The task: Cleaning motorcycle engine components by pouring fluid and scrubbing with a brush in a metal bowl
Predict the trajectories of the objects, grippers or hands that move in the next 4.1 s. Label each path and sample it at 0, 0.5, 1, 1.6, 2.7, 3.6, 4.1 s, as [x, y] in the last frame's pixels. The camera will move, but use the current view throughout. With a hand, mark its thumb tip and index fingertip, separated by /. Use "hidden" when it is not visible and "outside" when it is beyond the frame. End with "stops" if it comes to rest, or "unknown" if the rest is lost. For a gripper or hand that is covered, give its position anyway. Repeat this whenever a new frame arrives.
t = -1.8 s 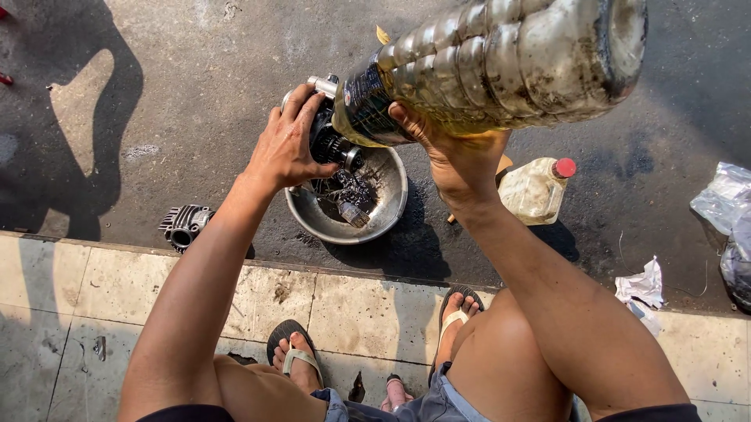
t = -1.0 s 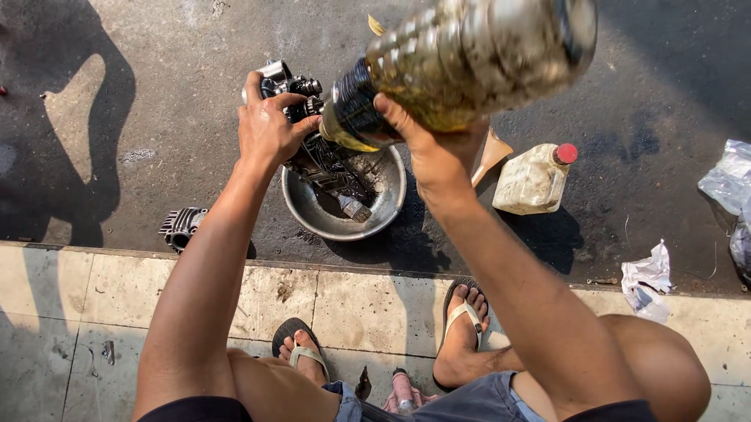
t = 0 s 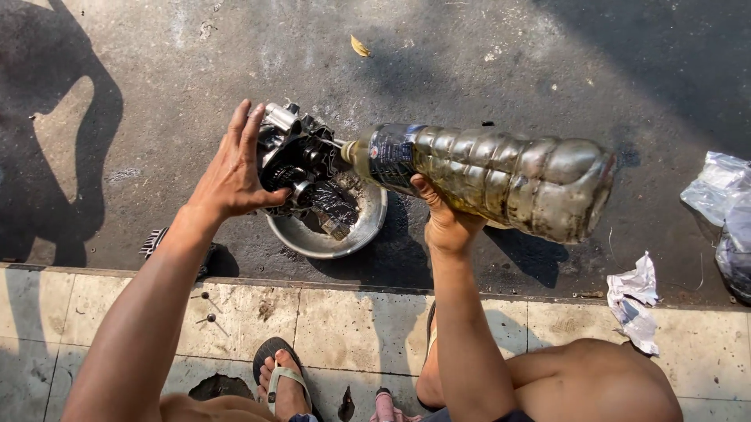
large grimy plastic bottle with blue label: [475, 173] [448, 173] [446, 179] [438, 171] [425, 188] [415, 193] [424, 184]
metal engine crankcase half with gears: [293, 158] [289, 161] [283, 161] [275, 170] [274, 154] [284, 144] [287, 139]
left hand: [288, 197]/[262, 102] [282, 203]/[269, 119] [268, 203]/[258, 123] [256, 214]/[251, 135] [277, 176]/[241, 111] [296, 162]/[257, 97] [300, 155]/[267, 92]
right hand: [413, 177]/[468, 152] [389, 185]/[424, 155] [385, 182]/[409, 164] [378, 186]/[412, 158] [375, 212]/[407, 170] [365, 216]/[402, 176] [383, 214]/[413, 175]

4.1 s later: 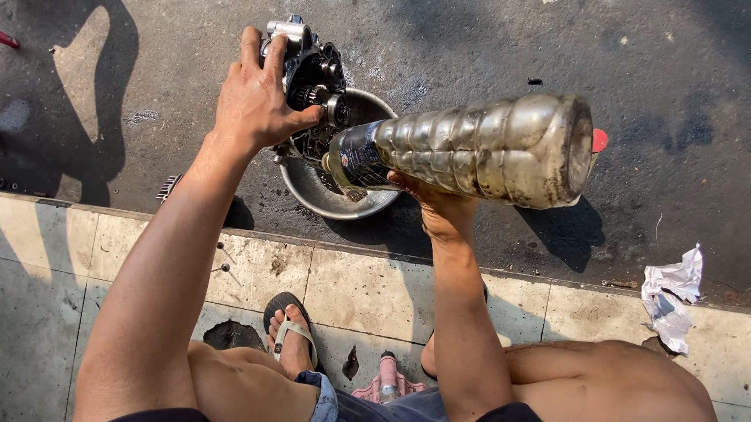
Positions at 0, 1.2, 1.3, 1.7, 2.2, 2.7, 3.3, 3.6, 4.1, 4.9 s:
large grimy plastic bottle with blue label: [460, 152] [395, 149] [397, 147] [425, 138] [491, 135] [486, 136] [475, 133] [462, 135] [448, 143] [432, 148]
metal engine crankcase half with gears: [305, 91] [243, 108] [246, 108] [260, 114] [294, 116] [295, 113] [291, 109] [292, 111] [298, 107] [303, 104]
left hand: [319, 111]/[282, 33] [233, 127]/[196, 63] [236, 127]/[194, 61] [258, 145]/[217, 63] [270, 169]/[272, 71] [286, 156]/[269, 64] [285, 141]/[257, 54] [290, 132]/[256, 54] [295, 128]/[270, 45] [294, 125]/[272, 46]
right hand: [410, 185]/[448, 141] [359, 167]/[408, 134] [365, 166]/[395, 144] [390, 158]/[422, 130] [437, 144]/[473, 127] [429, 151]/[473, 127] [426, 144]/[468, 121] [416, 151]/[460, 126] [412, 164]/[447, 129] [411, 166]/[435, 137]

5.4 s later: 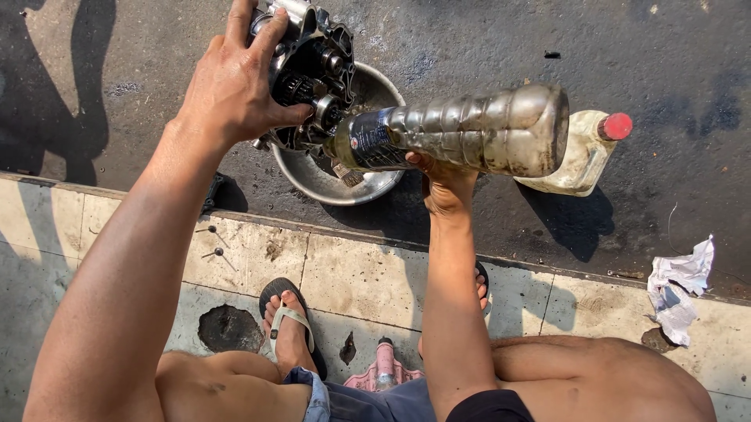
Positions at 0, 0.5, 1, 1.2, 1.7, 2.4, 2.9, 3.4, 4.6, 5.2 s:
large grimy plastic bottle with blue label: [448, 135] [496, 153] [503, 154] [510, 158] [600, 196] [655, 100] [644, 33] [573, 21] [618, 48] outside
metal engine crankcase half with gears: [307, 77] [339, 72] [346, 58] [334, 47] [322, 50] [389, 103] [401, 90] [389, 110] [376, 75] [375, 88]
left hand: [301, 116]/[282, 9] [344, 110]/[329, 1] [376, 62]/outside [364, 41]/outside [318, 24]/outside [389, 32]/[362, 13] [409, 29]/[401, 10] [395, 53]/[393, 18] [379, 41]/outside [355, 31]/[340, 25]
right hand: [418, 154]/[460, 118] [422, 180]/[458, 140] [455, 207]/[486, 171] [481, 210]/[514, 174] [481, 187]/[524, 137] [474, 145]/[563, 38] [414, 102]/outside [428, 135]/outside [478, 127]/outside [426, 51]/outside

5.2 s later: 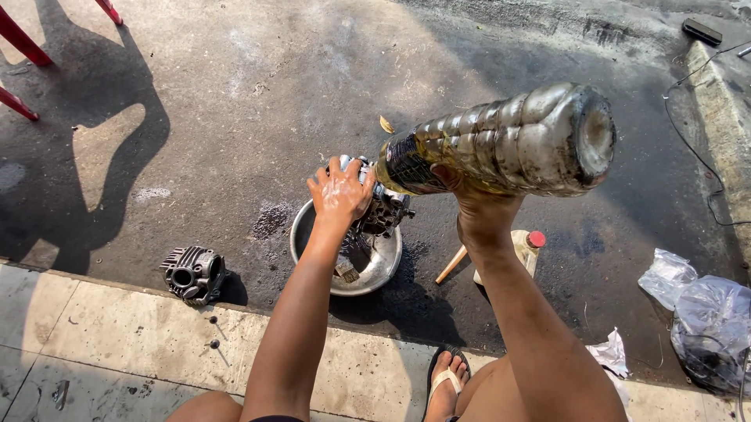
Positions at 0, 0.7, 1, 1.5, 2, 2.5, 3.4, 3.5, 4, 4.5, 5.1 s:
large grimy plastic bottle with blue label: [495, 149] [500, 153] [500, 168] [497, 191] [495, 219] [519, 230] [461, 210] [463, 216] [433, 206] [430, 204] [437, 206]
metal engine crankcase half with gears: [375, 202] [365, 200] [365, 203] [351, 207] [370, 201] [376, 189] [344, 184] [339, 183] [317, 185] [313, 192] [325, 193]
left hand: [373, 169]/[357, 166] [383, 169]/[374, 156] [392, 170]/[381, 158] [369, 165]/[358, 156] [390, 177]/[393, 156] [395, 172]/[379, 159] [334, 208]/[339, 154] [331, 204]/[330, 155] [318, 198]/[303, 144] [311, 190]/[289, 150] [307, 211]/[320, 157]
right hand: [429, 175]/[483, 133] [437, 181]/[492, 137] [437, 195]/[489, 155] [439, 208]/[496, 176] [437, 227]/[488, 208] [464, 219]/[505, 210] [472, 213]/[451, 197] [464, 215]/[446, 217] [404, 209]/[440, 196] [406, 210]/[433, 198] [417, 213]/[442, 199]

